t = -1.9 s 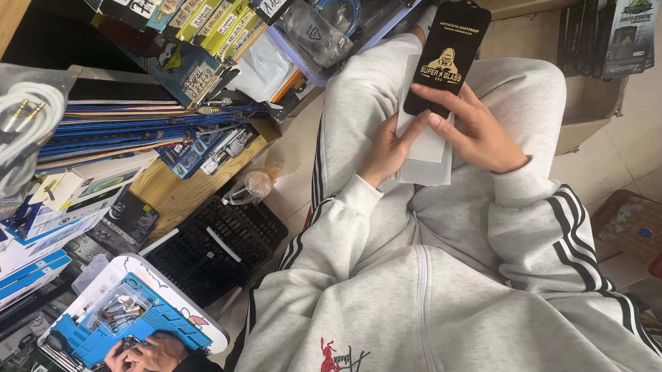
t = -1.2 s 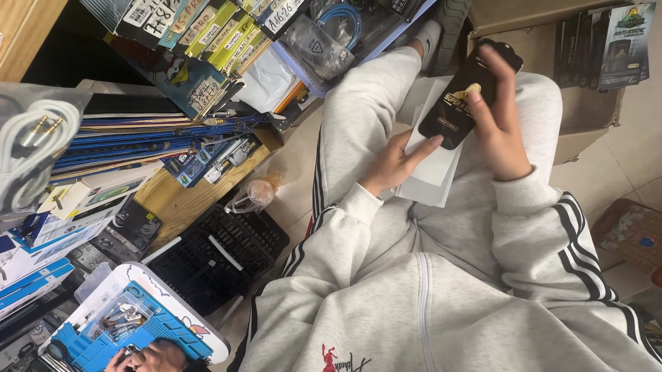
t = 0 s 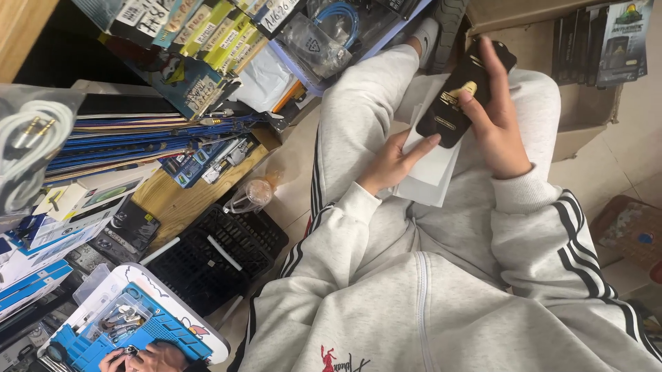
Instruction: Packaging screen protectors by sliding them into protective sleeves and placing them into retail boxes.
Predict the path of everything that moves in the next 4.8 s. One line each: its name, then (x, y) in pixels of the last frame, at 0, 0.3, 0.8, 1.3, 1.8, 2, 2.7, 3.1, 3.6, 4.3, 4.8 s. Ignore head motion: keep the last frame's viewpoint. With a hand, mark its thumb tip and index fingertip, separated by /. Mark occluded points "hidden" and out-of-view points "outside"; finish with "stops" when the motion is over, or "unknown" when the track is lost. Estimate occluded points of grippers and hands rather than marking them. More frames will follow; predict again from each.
black screen protector with gold logo: (465, 92) (448, 75) (467, 94) (438, 75) (438, 73) (454, 84) (427, 69) (439, 76) (461, 91) (465, 92) (454, 81)
translucent white sleeve: (434, 143) (423, 130) (434, 144) (420, 130) (421, 126) (429, 136) (416, 124) (420, 131) (432, 141) (435, 143) (427, 133)
stack of translucent white sleeves: (426, 174) (421, 166) (427, 176) (418, 164) (420, 160) (425, 169) (417, 159) (419, 165) (423, 173) (423, 175) (422, 168)
left hand: (432, 142)/(441, 141) (423, 131)/(427, 143) (436, 141)/(435, 155) (418, 127)/(424, 136) (424, 123)/(422, 140) (430, 132)/(429, 148) (414, 119)/(418, 135) (421, 128)/(422, 143) (429, 141)/(435, 144) (433, 141)/(431, 156) (425, 136)/(428, 148)
right hand: (462, 99)/(481, 46) (429, 131)/(416, 113) (467, 89)/(475, 51) (437, 115)/(431, 80) (445, 111)/(428, 100) (464, 93)/(467, 54) (430, 129)/(414, 107) (437, 116)/(422, 94) (459, 95)/(484, 39) (457, 98)/(455, 69) (431, 127)/(418, 107)

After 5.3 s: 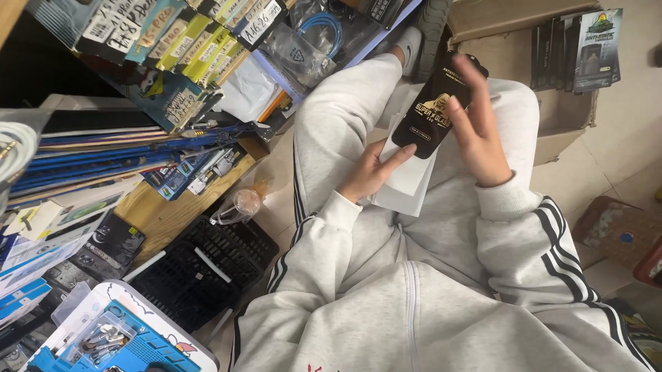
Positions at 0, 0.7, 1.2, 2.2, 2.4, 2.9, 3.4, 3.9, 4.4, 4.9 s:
black screen protector with gold logo: (439, 104) (418, 91) (432, 102) (418, 87) (439, 103) (433, 98) (440, 105) (438, 98) (429, 111) (484, 81)
translucent white sleeve: (412, 153) (399, 141) (407, 153) (398, 138) (413, 152) (409, 150) (414, 155) (413, 149) (405, 158) (412, 164)
stack of translucent white sleeves: (403, 184) (397, 177) (399, 184) (400, 175) (404, 184) (403, 183) (406, 187) (404, 182) (394, 171) (398, 156)
left hand: (408, 153)/(415, 152) (398, 142)/(403, 153) (406, 150)/(409, 163) (401, 141)/(404, 153) (412, 151)/(413, 164) (407, 150)/(413, 149) (411, 154)/(418, 153) (410, 153)/(416, 149) (395, 138)/(409, 135) (405, 146)/(413, 139)
right hand: (447, 106)/(449, 68) (415, 141)/(393, 133) (460, 98)/(446, 68) (428, 119)/(398, 122) (457, 101)/(433, 81) (418, 136)/(401, 116) (446, 109)/(447, 79) (443, 112)/(454, 87) (437, 120)/(448, 105) (483, 96)/(506, 69)

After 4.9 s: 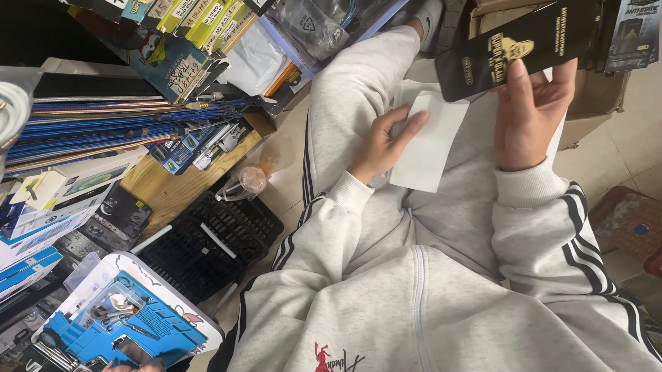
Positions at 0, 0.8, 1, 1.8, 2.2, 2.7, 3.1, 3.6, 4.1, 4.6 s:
black screen protector with gold logo: (515, 50) (469, 70) (463, 75) (430, 115) hidden hidden hidden hidden hidden hidden
translucent white sleeve: (428, 142) (429, 145) (427, 146) (424, 142) (420, 138) (495, 83) (599, 54) (532, 106) (559, 66) (565, 62)
stack of translucent white sleeves: (414, 132) (413, 133) (413, 133) (413, 131) (414, 125) (419, 129) (426, 124) (437, 121) (447, 113) (446, 112)
left hand: (422, 121)/(431, 115) (423, 120)/(431, 123) (424, 123)/(431, 127) (418, 116)/(428, 114) (415, 114)/(424, 112) (403, 108)/(421, 119) (411, 107)/(429, 124) (426, 102)/(439, 120) (434, 97)/(445, 116) (435, 99)/(447, 115)
right hand: (513, 67)/(542, 36) (478, 81)/(482, 63) (474, 85)/(513, 29) (464, 87)/(467, 75) (451, 100)/(449, 98) (541, 70)/(566, 44) (610, 94)/(628, 89) (543, 118)/(544, 114) (556, 83)/(559, 82) (571, 73)/(568, 71)

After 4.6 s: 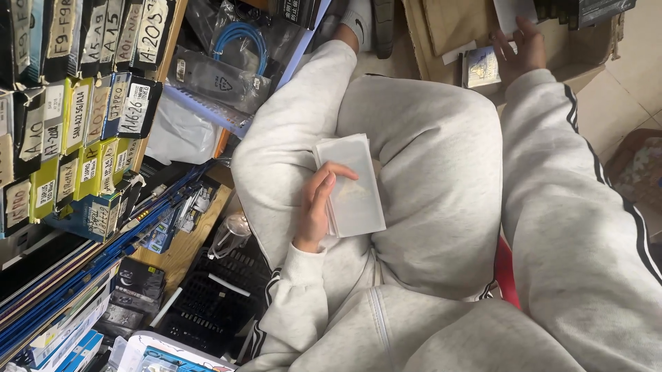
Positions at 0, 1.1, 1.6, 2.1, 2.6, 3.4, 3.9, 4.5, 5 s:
translucent white sleeve: (515, 10) (382, 156) stops
stack of translucent white sleeves: (350, 186) (319, 216) (319, 221) (324, 230) (324, 228) (334, 219) (333, 219) (343, 245) (338, 221)
translucent white sleeve: hidden (328, 213) (335, 200) (340, 215) (341, 215) (352, 205) (349, 204) (351, 202) (317, 173)
black screen protector with gold logo: hidden hidden hidden hidden hidden (345, 156) (339, 152) (371, 148) (379, 150)
left hand: (331, 181)/(355, 183) (320, 211)/(314, 186) (331, 220)/(314, 179) (345, 237)/(346, 231) (346, 234)/(343, 229) (351, 223)/(357, 210) (346, 221)/(355, 206) (345, 229)/(348, 229) (320, 201)/(338, 193)
right hand: (522, 26)/(522, 18) (319, 202)/(310, 172) (337, 175)/(329, 159) (347, 151)/(348, 165) (346, 150)/(350, 174) (360, 149)/(363, 155) (358, 155)/(350, 157) (385, 143)/(371, 134) (403, 146)/(392, 123)

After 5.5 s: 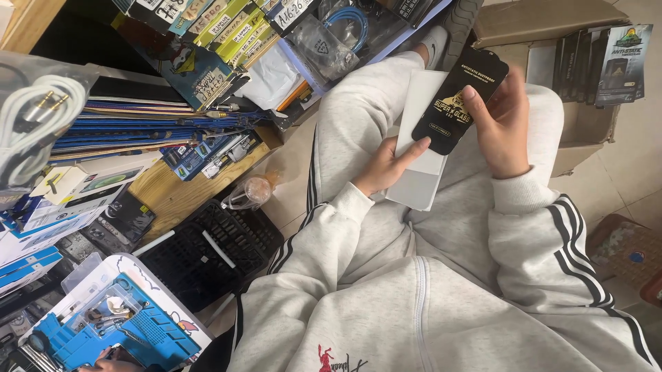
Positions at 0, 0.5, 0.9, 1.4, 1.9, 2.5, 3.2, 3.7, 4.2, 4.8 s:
stack of translucent white sleeves: (415, 179) (413, 174) (412, 171) (413, 172) (407, 164) (407, 163) (413, 175) (412, 170) (411, 176) (406, 169)
translucent white sleeve: (423, 122) (415, 115) (412, 113) (415, 113) (401, 106) (402, 103) (419, 117) (412, 113) (420, 120) (405, 113)
black screen protector with gold logo: (459, 100) (447, 93) (445, 88) (448, 91) (429, 78) (431, 78) (451, 96) (445, 88) (456, 98) (437, 89)
left hand: (423, 145)/(427, 154) (417, 138)/(418, 155) (414, 137)/(415, 153) (417, 138)/(418, 153) (405, 129)/(412, 142) (412, 125)/(411, 142) (423, 140)/(422, 159) (415, 136)/(417, 154) (420, 145)/(424, 153) (408, 138)/(412, 148)
right hand: (466, 93)/(481, 75) (434, 120)/(425, 89) (439, 124)/(420, 119) (462, 93)/(469, 49) (434, 124)/(414, 111) (438, 115)/(420, 95) (475, 88)/(488, 43) (429, 137)/(408, 120) (467, 93)/(469, 52) (424, 139)/(407, 127)

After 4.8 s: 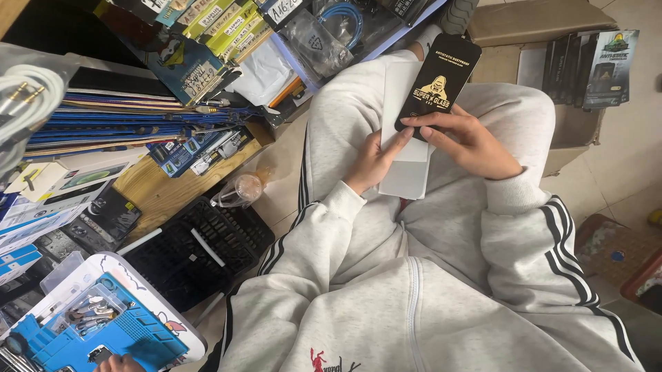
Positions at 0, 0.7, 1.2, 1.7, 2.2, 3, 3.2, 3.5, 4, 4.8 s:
translucent white sleeve: (404, 112) (409, 110) (407, 109) (410, 113) (397, 102) (408, 113) (402, 107) (404, 107) (416, 118) (417, 118)
black screen protector with gold logo: (438, 88) (441, 86) (439, 84) (444, 89) (421, 71) (442, 89) (430, 80) (435, 82) (453, 96) (455, 96)
left hand: (407, 137)/(411, 146) (411, 134)/(413, 144) (410, 133)/(411, 148) (413, 135)/(412, 151) (403, 118)/(403, 138) (410, 134)/(412, 148) (404, 129)/(407, 141) (406, 131)/(411, 142) (417, 140)/(418, 150) (418, 140)/(417, 156)
right hand: (424, 138)/(407, 125) (446, 108)/(446, 67) (443, 117)/(425, 111) (464, 93)/(475, 48) (435, 124)/(413, 116) (451, 105)/(463, 58) (429, 131)/(415, 102) (433, 127)/(415, 113) (454, 102)/(474, 51) (451, 109)/(441, 85)

